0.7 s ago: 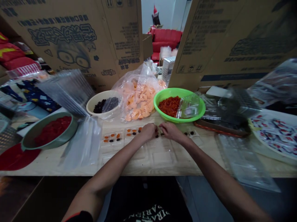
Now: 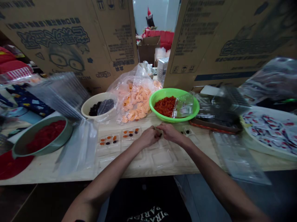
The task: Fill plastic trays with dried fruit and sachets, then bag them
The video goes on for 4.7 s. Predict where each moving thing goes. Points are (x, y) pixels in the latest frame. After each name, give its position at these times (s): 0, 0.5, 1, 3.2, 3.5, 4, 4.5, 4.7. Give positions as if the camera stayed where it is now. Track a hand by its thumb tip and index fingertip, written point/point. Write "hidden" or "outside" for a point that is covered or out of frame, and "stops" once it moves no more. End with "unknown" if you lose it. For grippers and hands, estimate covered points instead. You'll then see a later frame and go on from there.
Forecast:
clear plastic compartment tray: (189, 139) (189, 139) hidden (187, 144) (192, 148) (192, 152) (202, 151) (202, 151)
left hand: (158, 137)/(160, 137) (154, 129)/(157, 128) unknown
right hand: (165, 132)/(156, 130) (165, 126)/(159, 125) (174, 125)/(171, 123) (198, 131)/(195, 133) (201, 149)/(201, 151) (185, 144)/(176, 141) (184, 135)/(178, 134) (175, 139)/(171, 137)

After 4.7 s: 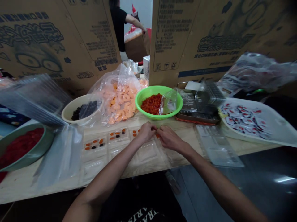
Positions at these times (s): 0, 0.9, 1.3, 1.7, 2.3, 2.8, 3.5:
left hand: (154, 130)/(158, 130) (157, 130)/(159, 130) (162, 128)/(165, 129) (163, 134)/(166, 135) (158, 132)/(163, 131) (150, 133)/(157, 128) (136, 143)/(139, 136)
right hand: (161, 136)/(158, 134) (173, 125)/(167, 124) (176, 131)/(170, 130) (175, 132)/(169, 132) (180, 137)/(171, 130) (179, 136)/(172, 130) (150, 138)/(140, 131)

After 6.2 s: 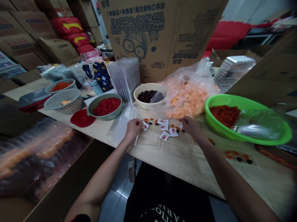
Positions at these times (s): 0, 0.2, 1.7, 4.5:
white and red sachet: (161, 121) (161, 121) (161, 121) (154, 129)
white and red sachet: (165, 136) (165, 135) (174, 135) (174, 135)
white and red sachet: (174, 132) hidden (182, 137) hidden
left hand: (143, 123)/(144, 122) (142, 127)/(143, 123) (155, 128)/(156, 125) (162, 118)/(165, 116)
right hand: (182, 121)/(178, 121) (168, 128)/(163, 126) (186, 132)/(183, 133) (169, 124)/(168, 119)

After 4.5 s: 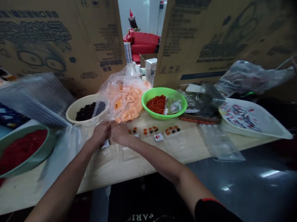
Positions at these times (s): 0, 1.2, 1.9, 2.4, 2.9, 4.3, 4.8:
white and red sachet: hidden hidden hidden hidden (186, 135) (179, 137) hidden
left hand: (110, 129)/(114, 126) (153, 144)/(152, 139) (152, 140)/(152, 136) (149, 143)/(153, 141) (162, 150)/(158, 137) (123, 115)/(121, 113) (118, 93)/(110, 84)

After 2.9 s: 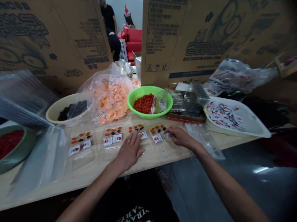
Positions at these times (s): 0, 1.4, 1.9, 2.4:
clear bag of orange slices: (110, 98) (110, 96) (113, 96) (116, 104)
white and red sachet: (168, 135) (158, 137) hidden hidden
left hand: (144, 150)/(142, 136) (107, 114)/(106, 112) (101, 92)/(93, 82) (80, 93)/(80, 88)
right hand: (174, 134)/(166, 132) (116, 109)/(110, 107) (122, 84)/(122, 78) (91, 85)/(81, 79)

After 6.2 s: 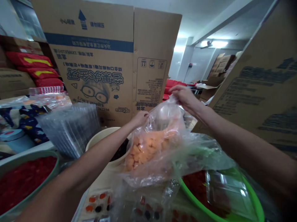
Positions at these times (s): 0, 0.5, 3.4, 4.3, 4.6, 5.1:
clear bag of orange slices: (155, 143) (152, 144) (155, 151) stops
handful of orange slices: hidden hidden (130, 212) outside outside outside
left hand: (148, 115)/(147, 117) (137, 115)/(133, 112) outside outside outside outside
right hand: (168, 96)/(165, 94) (169, 119)/(164, 110) (135, 208)/(136, 200) outside outside (141, 215)/(135, 216)

